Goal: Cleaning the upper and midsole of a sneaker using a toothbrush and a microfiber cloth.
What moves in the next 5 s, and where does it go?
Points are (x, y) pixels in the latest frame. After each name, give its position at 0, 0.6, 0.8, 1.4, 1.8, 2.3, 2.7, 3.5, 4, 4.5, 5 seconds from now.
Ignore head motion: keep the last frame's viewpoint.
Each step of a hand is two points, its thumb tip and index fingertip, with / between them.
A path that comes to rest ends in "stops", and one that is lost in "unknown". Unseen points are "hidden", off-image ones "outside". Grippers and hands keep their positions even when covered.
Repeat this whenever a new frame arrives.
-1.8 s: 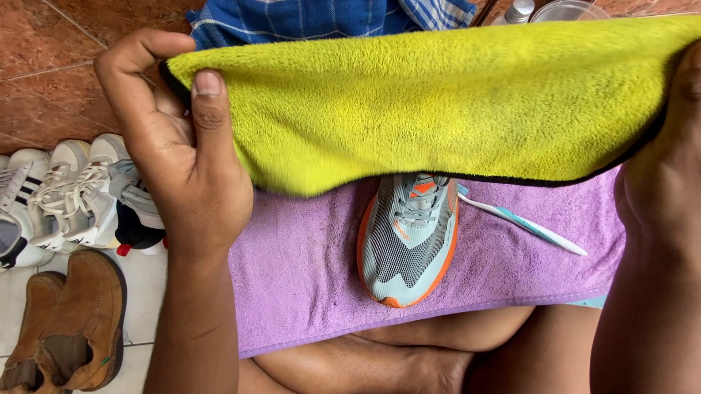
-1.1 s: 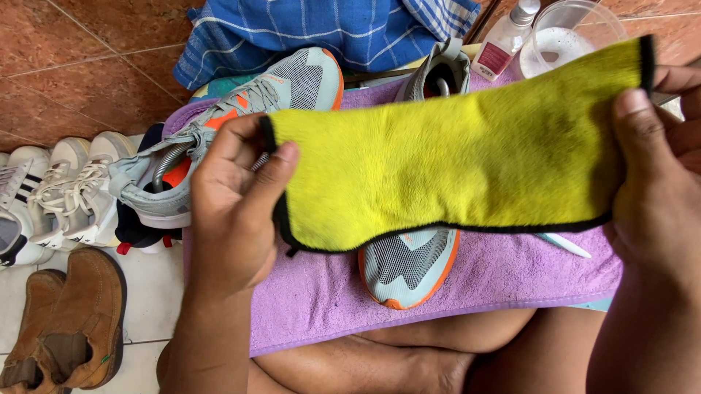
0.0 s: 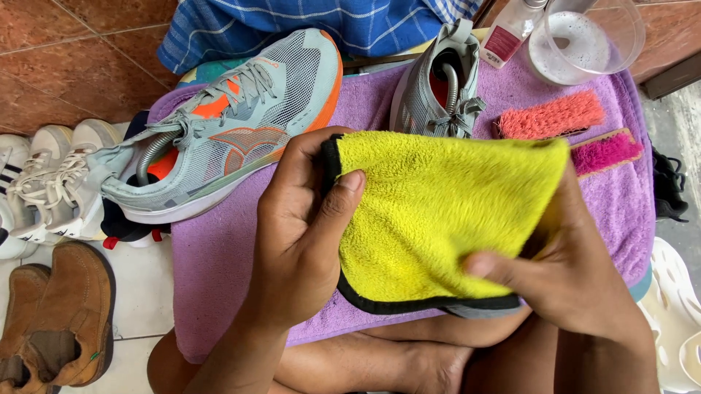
yellow microfiber cloth: (440, 217) (479, 211) (567, 204) (557, 218) (549, 230) stops
white and teal toothbrush: (488, 172) (488, 172) (488, 172) (488, 172) (488, 172) (535, 149) (504, 168) (516, 153) (561, 163) (528, 184) (570, 173)
grey and orange sneaker: (436, 104) (436, 104) (436, 104) (433, 167) (435, 165) (425, 166) (431, 215) (431, 215) (431, 215) (429, 171) (433, 172)
left hand: (357, 185)/(361, 145) (410, 205)/(370, 126) (406, 203)/(386, 128) (468, 180)/(462, 109) (458, 183)/(446, 111) (454, 182)/(443, 110) (468, 180)/(476, 132) (496, 100)/(499, 85) (477, 143)/(482, 123) (442, 101)/(417, 71) (436, 118)/(450, 86)
right hand: (475, 259)/(493, 163) (515, 265)/(526, 157) (612, 252)/(625, 150) (593, 257)/(636, 166) (536, 201)/(542, 172) (530, 165)/(537, 147) (506, 187)/(509, 154) (519, 203)/(537, 182) (575, 166)/(558, 146) (549, 190)/(538, 178) (598, 176)/(584, 164)

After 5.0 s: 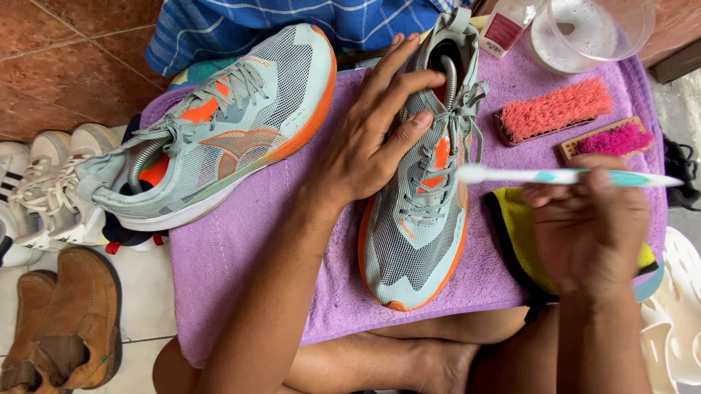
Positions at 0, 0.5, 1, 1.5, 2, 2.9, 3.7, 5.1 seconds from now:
white and teal toothbrush: (567, 176) (635, 50) (637, 42) (516, 121) (499, 130) (503, 131) (477, 132) (514, 141)
left hand: (428, 117)/(441, 82) (422, 117)/(421, 111) (417, 121)/(427, 110) (419, 121)/(424, 113) stops
right hand: (601, 173)/(586, 161) (626, 38)/(633, 38) (692, 79)/(650, 83) (588, 102)/(549, 107) (532, 120)/(515, 133) (526, 139)/(512, 138) (463, 193)/(493, 121) (453, 217)/(468, 194)

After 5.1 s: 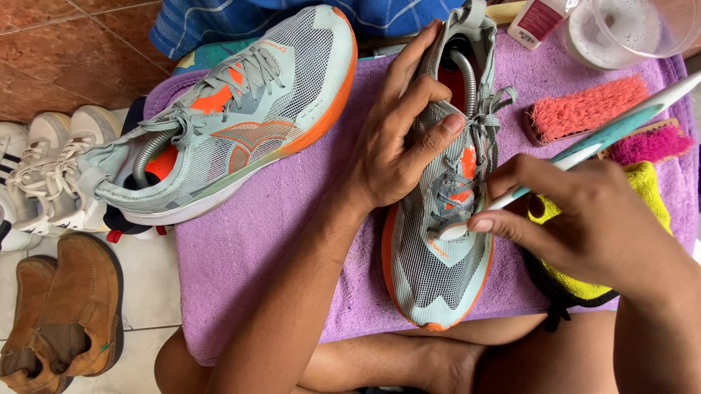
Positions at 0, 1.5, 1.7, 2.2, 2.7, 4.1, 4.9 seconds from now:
white and teal toothbrush: (575, 154) (599, 122) (560, 133) (572, 101) (585, 110) (552, 149) (597, 104)
left hand: (457, 126)/(452, 115) (454, 124)/(450, 113) (450, 119)/(450, 114) (445, 110)/(452, 113) stops
right hand: (481, 225)/(498, 201) (501, 180)/(522, 162) (481, 199)/(490, 184) (470, 159)/(491, 152) (473, 181)/(493, 179) (496, 217)/(499, 211) (502, 176)/(501, 170)

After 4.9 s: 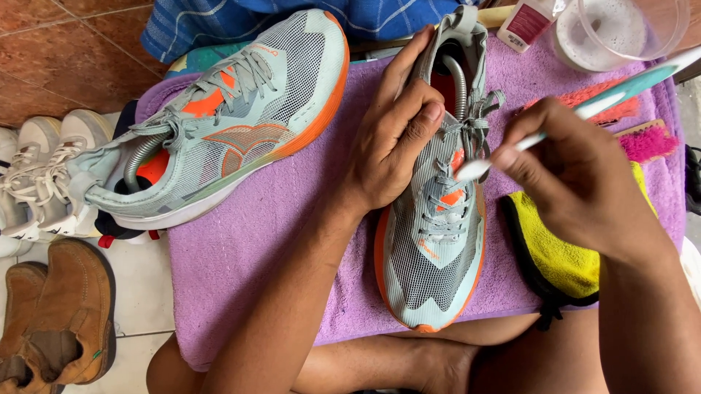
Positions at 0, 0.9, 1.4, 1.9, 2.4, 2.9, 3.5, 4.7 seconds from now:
white and teal toothbrush: (586, 109) (573, 112) (591, 88) (584, 91) (588, 125) (531, 154) (527, 160) (564, 119)
grey and orange sneaker: (440, 183) (438, 182) (439, 183) (440, 185) (434, 184) (427, 187) (425, 187) (433, 192)
left hand: (439, 114)/(442, 123) (440, 113)/(445, 121) (440, 114)/(445, 124) (438, 112)/(444, 124) (434, 110)/(435, 126) (428, 114)/(410, 131) (424, 116)/(413, 131) (439, 121)/(429, 133)
right hand: (495, 179)/(495, 174) (474, 179)/(481, 175) (468, 141)/(484, 142) (465, 135)/(492, 143) (512, 177)/(519, 175) (461, 230)/(463, 224) (459, 227)/(455, 225) (505, 129)/(511, 126)

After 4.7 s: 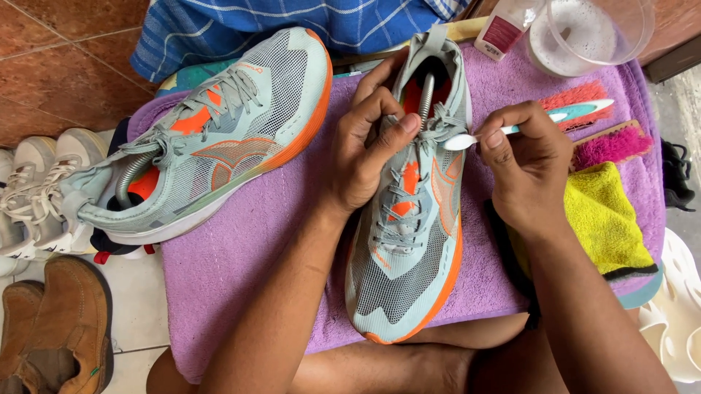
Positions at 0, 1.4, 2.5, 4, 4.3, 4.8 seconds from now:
white and teal toothbrush: (537, 121) (634, 66) (643, 46) (645, 82) (506, 188) (488, 194)
left hand: (415, 128)/(407, 140) (411, 135)/(419, 131) stops
right hand: (482, 133)/(487, 130) (623, 59)/(648, 56) (655, 54)/(662, 53) (696, 117)/(666, 90) (534, 168)/(522, 172) (473, 200)/(503, 185)

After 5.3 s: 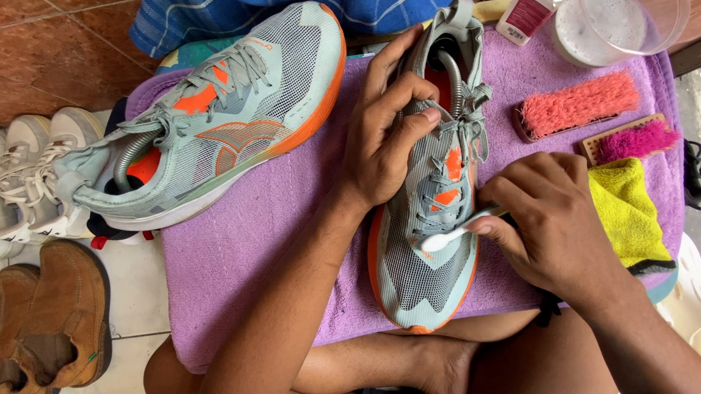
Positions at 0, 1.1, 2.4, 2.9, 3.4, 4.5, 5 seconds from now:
white and teal toothbrush: (476, 222) (504, 133) (522, 139) (505, 196) (484, 225) (490, 199) (506, 118)
left hand: (433, 121)/(438, 116) (415, 104)/(437, 103) (417, 96)/(438, 105) (420, 96)/(440, 105) (416, 98)/(438, 107) (403, 107)/(394, 115) (403, 111)/(395, 118)
right hand: (462, 226)/(485, 201) (437, 154)/(530, 117) (453, 184)/(516, 135) (451, 224)/(526, 179) (424, 254)/(498, 207) (451, 228)/(495, 189) (448, 132)/(507, 120)

